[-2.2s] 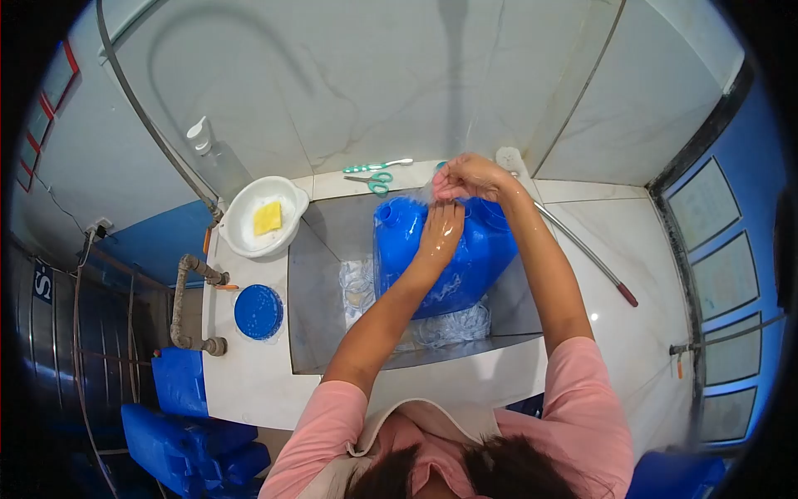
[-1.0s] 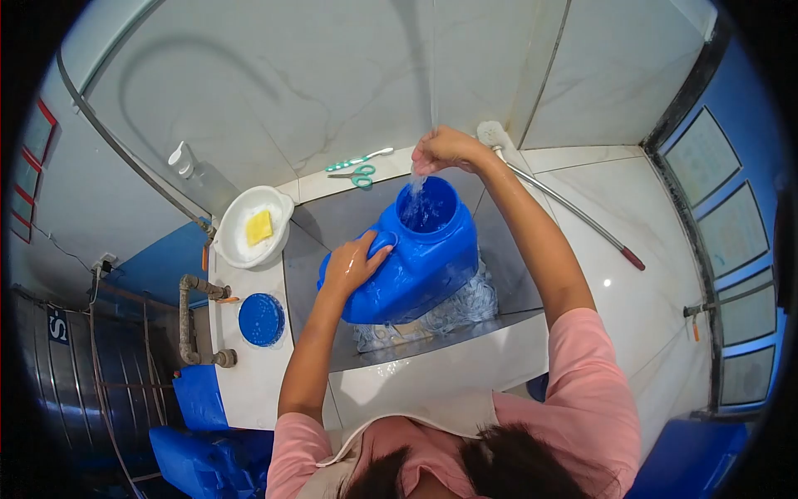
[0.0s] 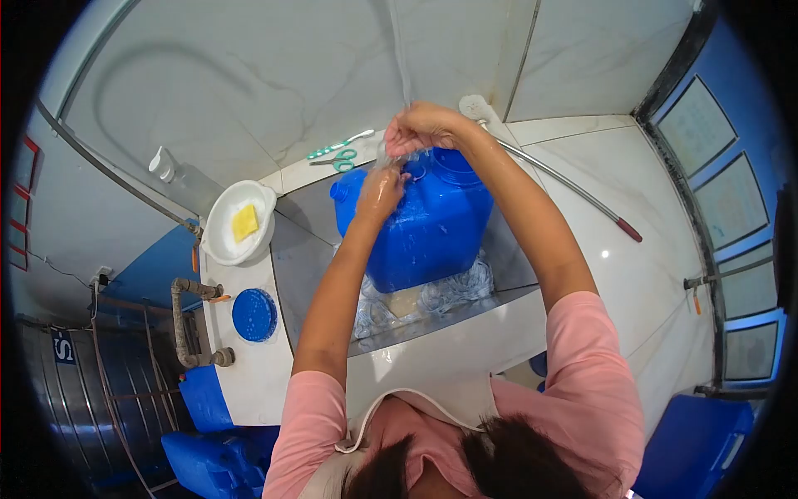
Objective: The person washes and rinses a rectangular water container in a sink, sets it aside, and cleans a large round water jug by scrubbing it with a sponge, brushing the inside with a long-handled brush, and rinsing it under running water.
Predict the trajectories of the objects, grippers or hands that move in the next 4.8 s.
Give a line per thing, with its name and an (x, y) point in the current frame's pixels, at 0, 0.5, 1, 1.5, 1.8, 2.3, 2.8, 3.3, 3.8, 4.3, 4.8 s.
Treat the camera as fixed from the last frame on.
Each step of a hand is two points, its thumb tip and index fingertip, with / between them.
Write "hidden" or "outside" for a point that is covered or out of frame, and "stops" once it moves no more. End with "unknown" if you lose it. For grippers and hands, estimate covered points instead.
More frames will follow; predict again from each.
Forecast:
blue rectangular water container: (421, 222) (409, 232) (351, 266) (315, 274) (348, 240) (410, 237) (409, 233) (388, 246) (343, 235) (304, 242) (284, 230)
left hand: (407, 172)/(400, 158) (395, 205)/(382, 198) (316, 291)/(302, 282) (248, 306)/(236, 312) (258, 290)/(244, 282) (396, 211)/(383, 204) (395, 182)/(385, 194) (296, 293)/(311, 294) (262, 327)/(287, 316) (200, 363)/(226, 339) (183, 364)/(202, 337)
right hand: (397, 126)/(389, 130) (400, 123)/(394, 130) (406, 150)/(404, 157) (401, 181)/(408, 167) (415, 164)/(418, 169) (397, 120)/(392, 130) (410, 182)/(406, 155) (373, 207)/(373, 166) (360, 96)/(384, 78) (357, 91)/(384, 84) (352, 74)/(381, 70)

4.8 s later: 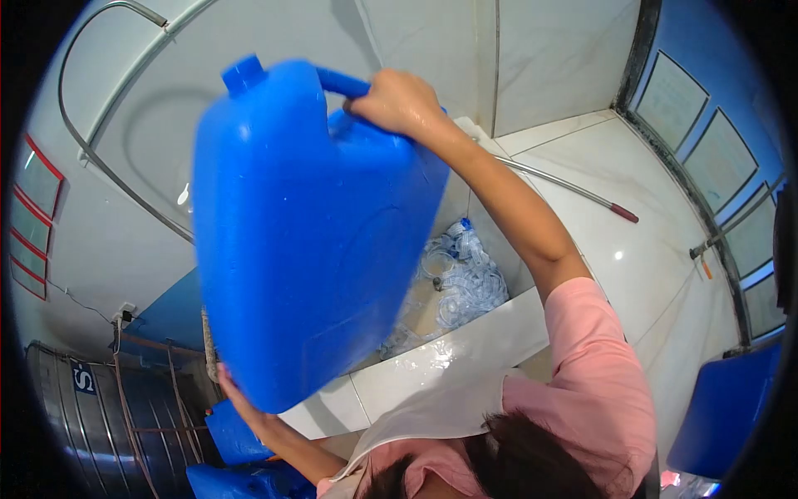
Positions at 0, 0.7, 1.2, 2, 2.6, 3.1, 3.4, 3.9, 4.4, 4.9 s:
blue rectangular water container: (312, 231) (335, 229) (412, 188) (406, 234) (411, 230) (425, 230) (430, 224) (413, 234) (367, 266) (338, 255)
left hand: (216, 362)/(236, 341) (230, 350)/(243, 329) (290, 177)/(259, 127) (344, 220)/(318, 205) (397, 208)/(384, 208) (422, 190)/(413, 181) (430, 179)/(416, 176) (395, 220)/(383, 219) (338, 288)/(329, 281) (275, 279)/(263, 286)
right hand: (355, 106)/(376, 101) (372, 120)/(384, 118) unknown

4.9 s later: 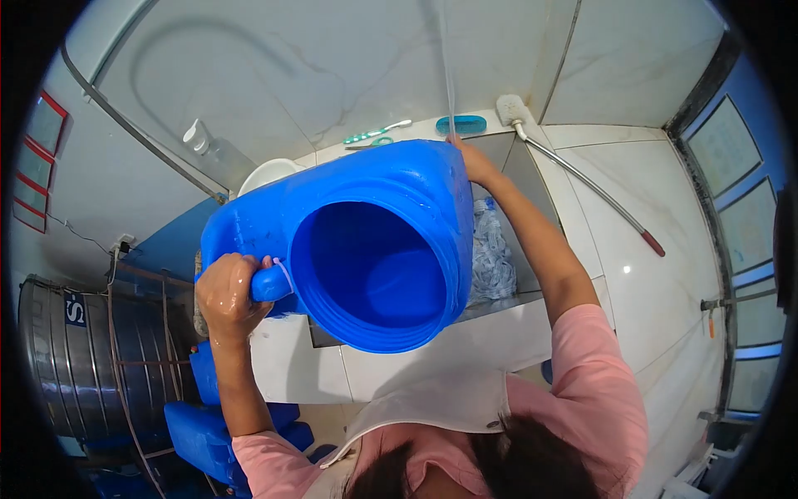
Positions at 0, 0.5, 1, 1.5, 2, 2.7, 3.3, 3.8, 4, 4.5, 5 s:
blue rectangular water container: (349, 237) (409, 236) (447, 222) (449, 227) (373, 177) (321, 201) (323, 180) (332, 189) (328, 205) hidden hidden
left hand: (271, 256)/(255, 264) (365, 241)/(355, 236) (445, 175)/(429, 169) (353, 225)/(366, 224) (313, 267)/(330, 261) (208, 329)/(232, 309) (226, 311)/(242, 291) (239, 305)/(254, 286) (184, 313)/(200, 276) (211, 216)/(210, 201) (207, 257)/(209, 256)
right hand: (438, 156)/(446, 140) (437, 122)/(431, 130) (427, 106)/(419, 114) (442, 188)/(443, 150) (401, 47)/(411, 12) (401, 62)/(429, 62) (404, 24)/(428, 30) (405, 51)/(436, 52) (450, 107)/(452, 93) unknown

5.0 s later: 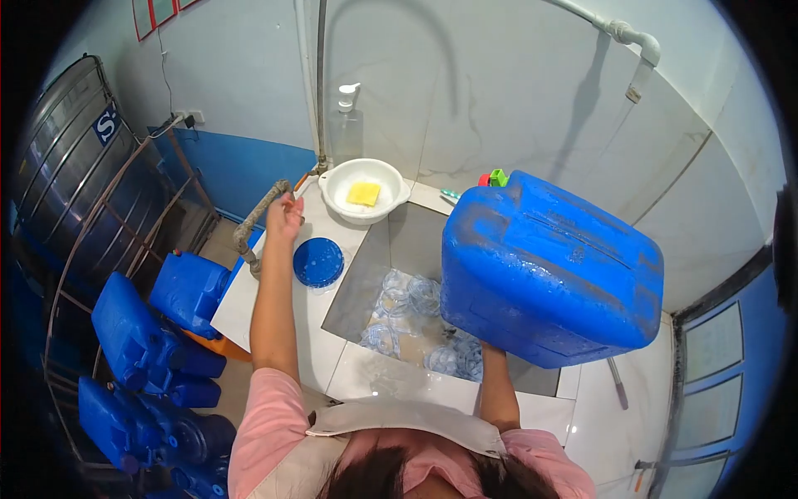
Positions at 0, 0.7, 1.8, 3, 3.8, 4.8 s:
blue rectangular water container: hidden hidden (543, 272) (564, 247) (480, 311) (486, 351)
large blue screw lid: (318, 262) (318, 262) (318, 262) (318, 262) (322, 257) (487, 262)
left hand: (288, 190)/(288, 191) (289, 200)/(283, 189) (294, 201)/(285, 190) (356, 193)/(370, 183) (343, 272)/(320, 234) (487, 235)/(487, 241)

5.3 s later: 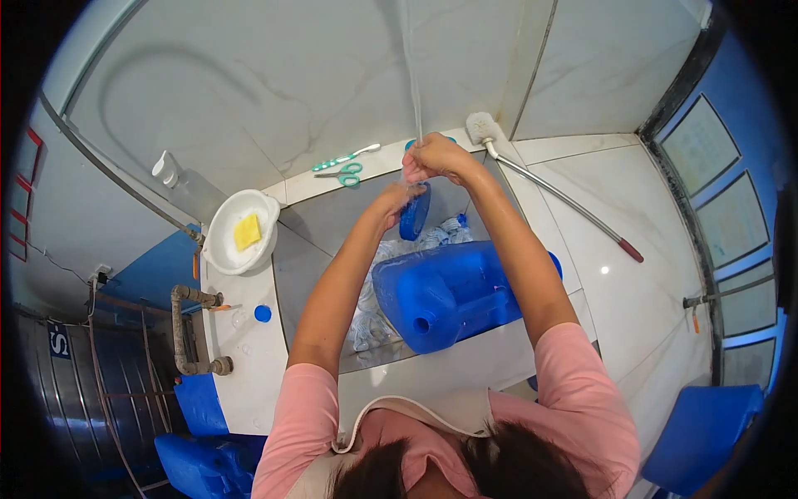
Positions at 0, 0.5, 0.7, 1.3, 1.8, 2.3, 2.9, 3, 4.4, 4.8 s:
large blue screw lid: (414, 211) (425, 169) (434, 173) (421, 154) (445, 188) (445, 186) (424, 198) (429, 196) (432, 186) (434, 184)
small blue screw cap: (262, 313) (262, 313) (262, 313) (276, 282) (414, 195) (428, 185) (415, 183) (394, 218) (430, 335) (407, 333)
left hand: (424, 185)/(425, 183) (375, 207)/(374, 188) (305, 266)/(297, 253) (281, 279)/(275, 274) (415, 186)/(418, 182) (426, 177)/(430, 178) (412, 177)/(411, 169) (396, 211)/(390, 200) (420, 320)/(414, 315) (458, 342)/(451, 329)
right hand: (411, 147)/(406, 160) (433, 195)/(417, 187) (437, 201)/(422, 192) (423, 186)/(409, 173) (438, 177)/(434, 171) (435, 186)/(438, 186) (421, 202)/(416, 196) (419, 205)/(414, 199) (425, 210)/(418, 204) (426, 210)/(419, 202)

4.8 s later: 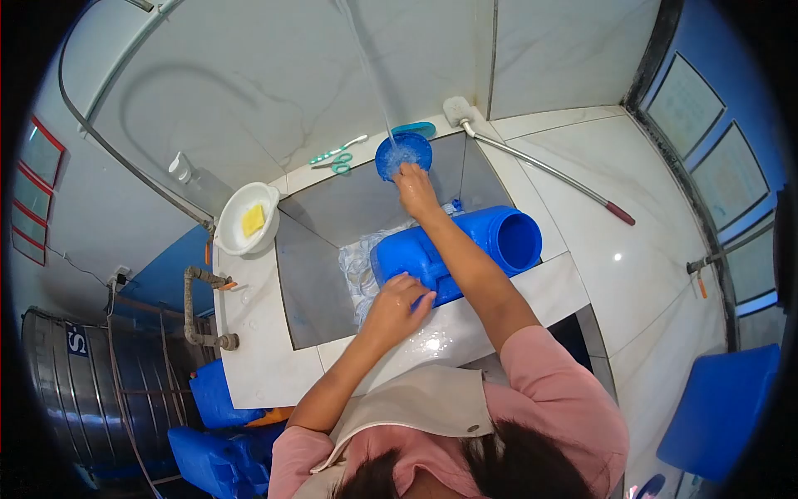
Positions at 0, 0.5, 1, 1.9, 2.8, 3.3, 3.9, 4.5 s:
blue rectangular water container: (451, 256) (431, 261) (410, 241) (395, 245) (403, 234) (303, 276) outside (295, 459)
large blue screw lid: (404, 156) (388, 154) (442, 161) (407, 190) (414, 187) (228, 267) outside (266, 454)
small blue screw cap: (378, 280) (359, 281) (327, 259) (317, 281) (263, 347) (232, 388) hidden hidden
left hand: (427, 290)/(420, 278) (407, 267)/(399, 244) (385, 234)/(376, 224) (362, 242)/(353, 237) (371, 232)/(363, 225) (240, 343)/(231, 327) outside (280, 476)/(276, 473)
right hand: (402, 182)/(396, 176) (390, 145)/(387, 139) (447, 129)/(445, 138) (379, 131)/(387, 149) (415, 165)/(414, 146) (370, 231)/(352, 211) (203, 447)/(202, 442) (252, 457)/(255, 458)

